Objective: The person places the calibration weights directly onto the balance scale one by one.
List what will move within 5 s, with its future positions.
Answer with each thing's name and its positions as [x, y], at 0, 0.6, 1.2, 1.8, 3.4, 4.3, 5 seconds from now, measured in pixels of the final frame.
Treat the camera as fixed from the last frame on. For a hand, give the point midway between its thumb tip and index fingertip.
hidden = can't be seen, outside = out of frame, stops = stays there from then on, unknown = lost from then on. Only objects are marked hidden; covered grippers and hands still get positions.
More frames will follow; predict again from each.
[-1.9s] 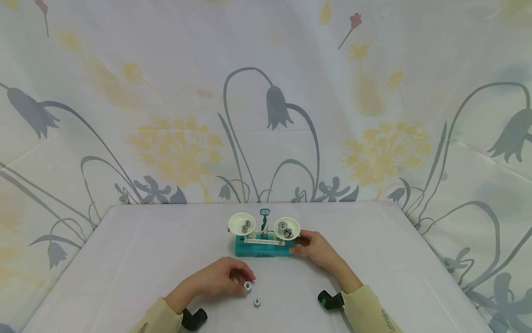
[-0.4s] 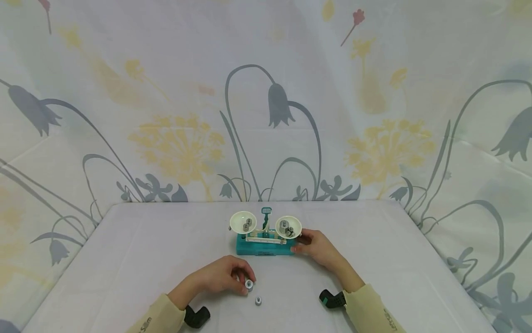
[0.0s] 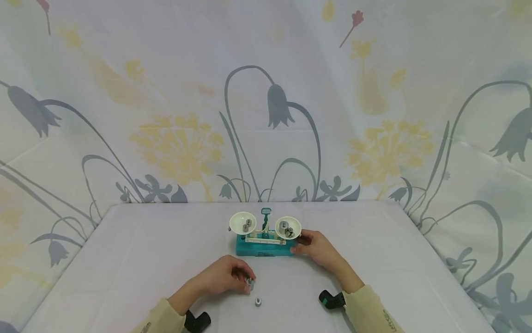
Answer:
larger silver calibration weight: [249, 284] [249, 280] [247, 272] [246, 265] [238, 238] [239, 219] [244, 216]
left hand: [254, 283] [254, 279] [252, 273] [251, 266] [243, 239] [244, 221] [247, 217]

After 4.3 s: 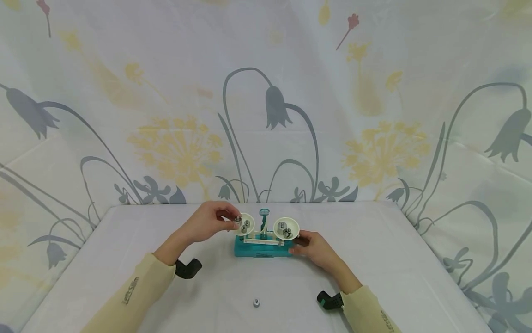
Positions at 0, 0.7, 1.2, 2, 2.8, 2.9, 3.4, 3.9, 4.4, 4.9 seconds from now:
left hand: [242, 222] [246, 218] [245, 219] [245, 222] [245, 221] [245, 220] [244, 229] [245, 239] [247, 250] [251, 265]

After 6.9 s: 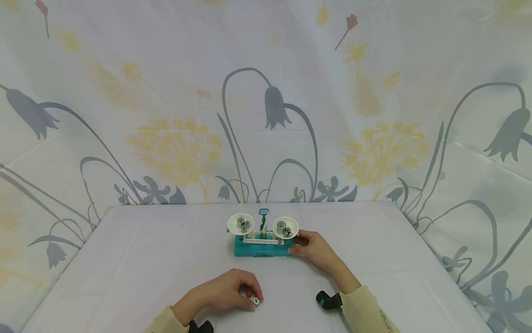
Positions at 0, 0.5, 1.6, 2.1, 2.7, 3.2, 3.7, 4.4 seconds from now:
smaller silver calibration weight: [255, 302] [255, 303] [255, 299] [254, 293] [250, 287] [245, 277] [241, 268] [236, 255]
left hand: [261, 302] [259, 303] [259, 299] [257, 294] [254, 285] [250, 277] [245, 267] [240, 255]

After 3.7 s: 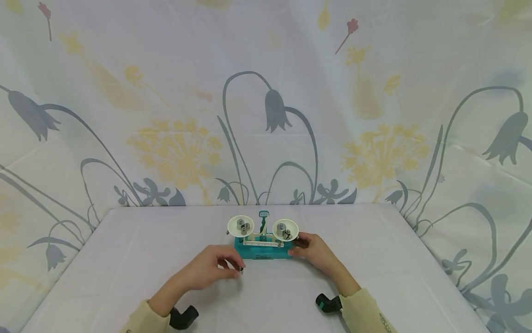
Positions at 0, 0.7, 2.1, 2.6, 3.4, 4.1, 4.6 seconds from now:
smaller silver calibration weight: [241, 270] [236, 257] [231, 230] [236, 228] stops
left hand: [245, 269] [240, 257] [237, 230] [241, 228] stops

